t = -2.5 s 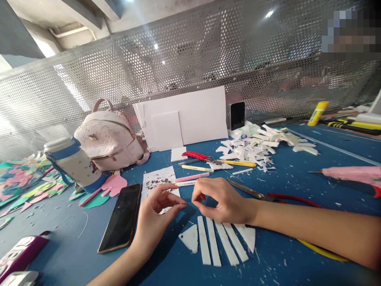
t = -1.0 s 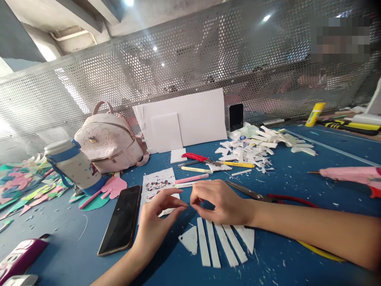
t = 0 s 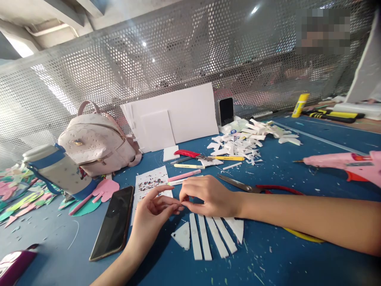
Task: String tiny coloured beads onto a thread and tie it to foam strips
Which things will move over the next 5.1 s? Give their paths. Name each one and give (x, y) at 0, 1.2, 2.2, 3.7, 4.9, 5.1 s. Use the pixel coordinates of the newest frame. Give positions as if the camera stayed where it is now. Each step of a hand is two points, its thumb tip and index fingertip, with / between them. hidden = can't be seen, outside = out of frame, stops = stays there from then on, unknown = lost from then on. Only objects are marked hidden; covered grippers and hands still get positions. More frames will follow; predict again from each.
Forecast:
left hand: (178, 203)/(173, 190) (175, 201)/(171, 192) (175, 204)/(170, 184) (173, 204)/(169, 181) (174, 206)/(173, 183) (173, 206)/(173, 182)

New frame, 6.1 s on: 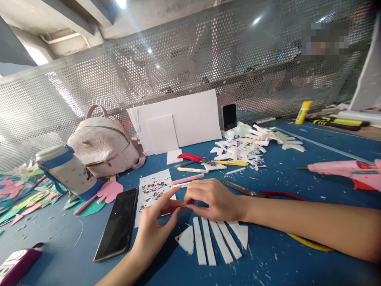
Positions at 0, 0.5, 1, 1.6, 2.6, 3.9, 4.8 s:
thin beaded thread: (185, 205) (186, 210) (186, 207) (188, 206) (194, 206) (176, 168) (186, 205)
left hand: (178, 210)/(180, 188) (180, 208)/(182, 191) (179, 208)/(185, 191) (176, 208)/(181, 194) (184, 211)/(188, 184) (152, 183)/(156, 192) (160, 193)/(164, 202)
right hand: (189, 206)/(189, 207) (188, 208)/(188, 209) (188, 208)/(188, 207) (194, 205)/(189, 203) (186, 176)/(188, 180) (199, 149)/(199, 150) (194, 174)/(195, 177)

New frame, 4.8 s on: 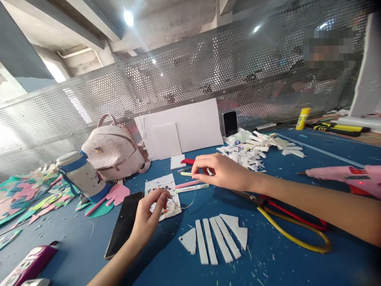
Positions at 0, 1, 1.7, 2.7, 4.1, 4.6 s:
thin beaded thread: (189, 205) (224, 175) (211, 172) (199, 189) (208, 178) (209, 179)
white foam-strip fish: (215, 239) (220, 238) (237, 227) (232, 228) (235, 230) (235, 230)
left hand: (166, 195)/(169, 203) (195, 242)/(199, 223) (217, 211)/(215, 198) (211, 213)/(210, 197) (211, 170)/(209, 171) (203, 153)/(201, 157)
right hand: (196, 177)/(196, 180) (227, 129)/(227, 135) (227, 140)/(225, 146) (204, 152)/(207, 161) (204, 167)/(205, 167) (247, 177)/(258, 179)

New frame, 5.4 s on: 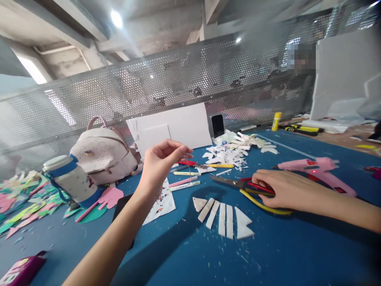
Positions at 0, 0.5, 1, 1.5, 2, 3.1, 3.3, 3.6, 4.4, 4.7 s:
thin beaded thread: (190, 172) (188, 172) (194, 173) (191, 175) (192, 214) (200, 191) (201, 192) (204, 190) (201, 195) (199, 195)
white foam-strip fish: (222, 218) (222, 218) (222, 218) (222, 217) (222, 217) (216, 213) (210, 211) (208, 212) (209, 215) (209, 215)
red and yellow handled scissors: (247, 187) (245, 180) (244, 174) stops
left hand: (189, 146)/(187, 150) (186, 144)/(184, 149) (190, 146)/(188, 150) (182, 152)/(181, 156) (181, 195)/(182, 201) (198, 199)/(197, 205) (200, 198)/(200, 204) (192, 196)/(192, 200) (194, 203)/(197, 208) (194, 204)/(197, 209)
right hand: (261, 193)/(263, 190) (251, 183)/(253, 180) (198, 192)/(190, 185) (199, 188)/(197, 192) (211, 197)/(207, 197) (204, 187)/(200, 189) (197, 186)/(194, 188) (195, 183)/(194, 186) (197, 189)/(198, 192) (197, 189)/(198, 192)

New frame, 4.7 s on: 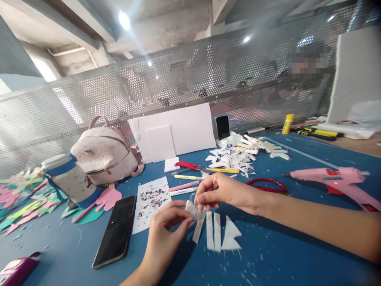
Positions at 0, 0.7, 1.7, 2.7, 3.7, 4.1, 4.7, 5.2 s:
thin beaded thread: (199, 207) (197, 208) (197, 208) (199, 219) (199, 211) (201, 220) (207, 218) (196, 199)
left hand: (193, 217)/(196, 222) (194, 217)/(197, 223) (192, 220)/(196, 224) (195, 224)/(201, 227) (194, 224)/(201, 229) (195, 227)/(202, 232) (197, 228)/(203, 233) (196, 223)/(201, 229)
right hand: (196, 200)/(198, 204) (194, 198)/(196, 202) (193, 201)/(195, 203) (194, 211)/(194, 211) (196, 212)/(194, 196) (196, 217)/(196, 201) (197, 216)/(200, 209) (196, 189)/(196, 190)

